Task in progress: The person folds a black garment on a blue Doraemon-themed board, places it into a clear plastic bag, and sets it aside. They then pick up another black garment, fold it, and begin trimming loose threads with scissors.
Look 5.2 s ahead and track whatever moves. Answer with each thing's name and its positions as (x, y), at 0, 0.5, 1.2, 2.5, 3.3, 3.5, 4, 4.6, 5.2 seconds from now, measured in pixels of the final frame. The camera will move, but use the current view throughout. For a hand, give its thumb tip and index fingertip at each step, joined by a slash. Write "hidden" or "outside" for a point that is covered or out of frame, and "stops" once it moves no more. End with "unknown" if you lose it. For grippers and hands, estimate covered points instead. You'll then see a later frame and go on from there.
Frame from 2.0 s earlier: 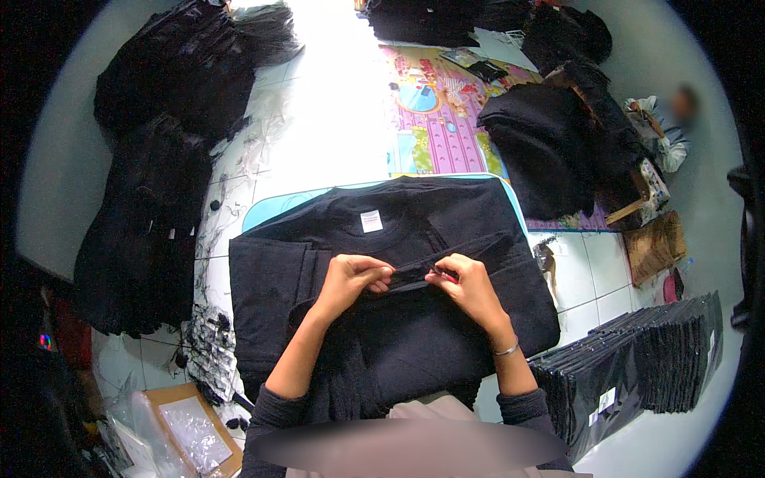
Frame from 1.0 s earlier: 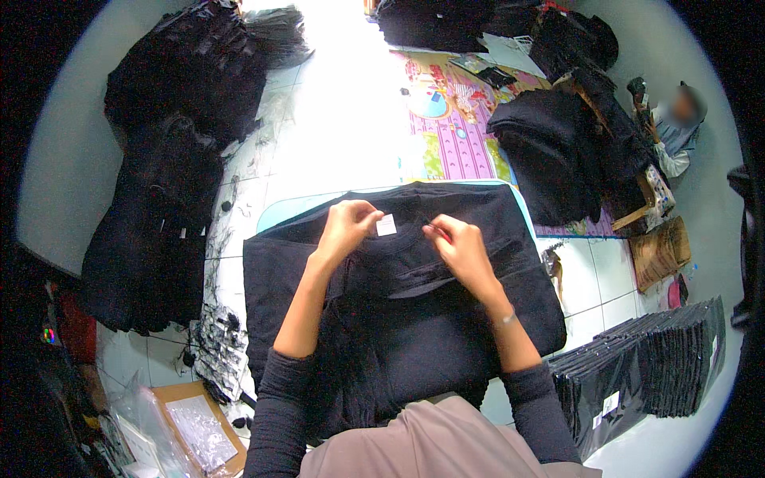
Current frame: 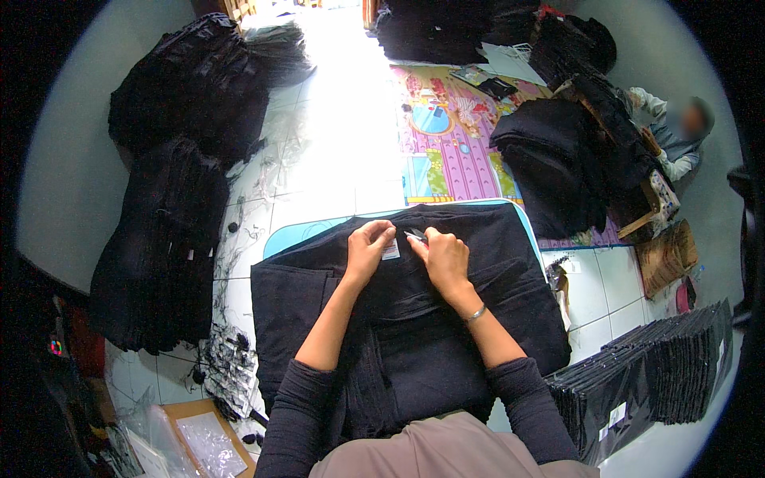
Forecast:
small thread snips: (417, 237) (417, 236) (421, 232) (444, 212) (446, 209) (446, 210) (444, 209) (443, 225) (442, 226)
left hand: (392, 229)/(393, 227) (397, 234)/(396, 231) (253, 236)/(229, 228) (430, 238)/(435, 232) (431, 234)/(430, 228) (417, 225)/(414, 223) (430, 232)/(427, 225) (418, 224)/(414, 224) (422, 220)/(422, 211)
right hand: (410, 237)/(429, 245) (410, 236)/(427, 244) (413, 230)/(433, 218) (436, 217)/(438, 230) (438, 216)/(437, 227) (438, 216)/(440, 229) (435, 213)/(443, 228) (439, 227)/(459, 233) (439, 228)/(454, 231)

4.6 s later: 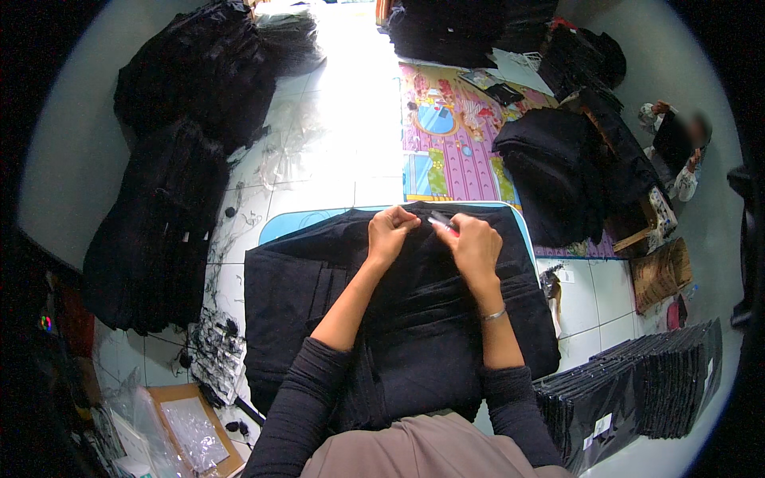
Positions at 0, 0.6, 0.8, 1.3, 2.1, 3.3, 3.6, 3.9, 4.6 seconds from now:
small thread snips: (441, 223) (440, 224) (451, 221) (443, 203) (427, 228) (390, 223) (334, 249) (347, 236) (398, 184)
black T-shirt with white neck label: (409, 264) (409, 265) (409, 266) (406, 267) (406, 268) (385, 269) (379, 271) (377, 271) (388, 267)
left hand: (416, 221)/(412, 221) (420, 217)/(421, 208) (406, 210)/(405, 209) (400, 227)/(400, 211) (410, 231)/(411, 226) (317, 236)/(313, 236) (320, 236)/(317, 232) (335, 245)/(337, 237) (334, 223)/(333, 227)
right hand: (437, 225)/(456, 232) (437, 226)/(451, 230) (444, 215)/(456, 227) (435, 205)/(448, 218) (421, 231)/(439, 236) (391, 224)/(392, 217) (341, 254)/(340, 240) (350, 236)/(351, 231) (385, 185)/(399, 196)

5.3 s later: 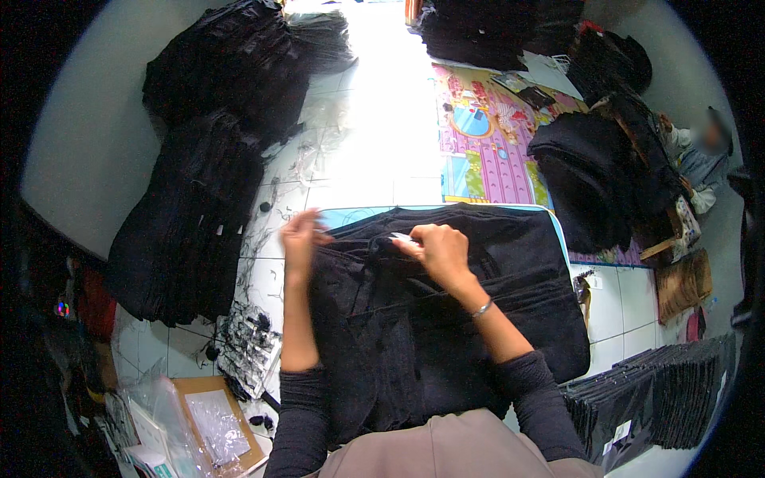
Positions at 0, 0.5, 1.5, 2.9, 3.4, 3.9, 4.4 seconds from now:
small thread snips: (405, 241) (437, 228) (435, 228) (429, 179) (465, 222) (483, 228) (426, 260)
left hand: (311, 211)/(320, 210) (375, 234)/(387, 223) (391, 246)/(396, 236) (361, 192)/(366, 192) (368, 237)/(365, 240) (363, 251)/(369, 234) (379, 290)/(372, 262)
right hand: (394, 242)/(413, 242) (430, 226)/(427, 229) (428, 226)/(426, 231) (416, 185)/(416, 187) (457, 223)/(464, 215) (482, 228)/(481, 217) (425, 263)/(428, 256)

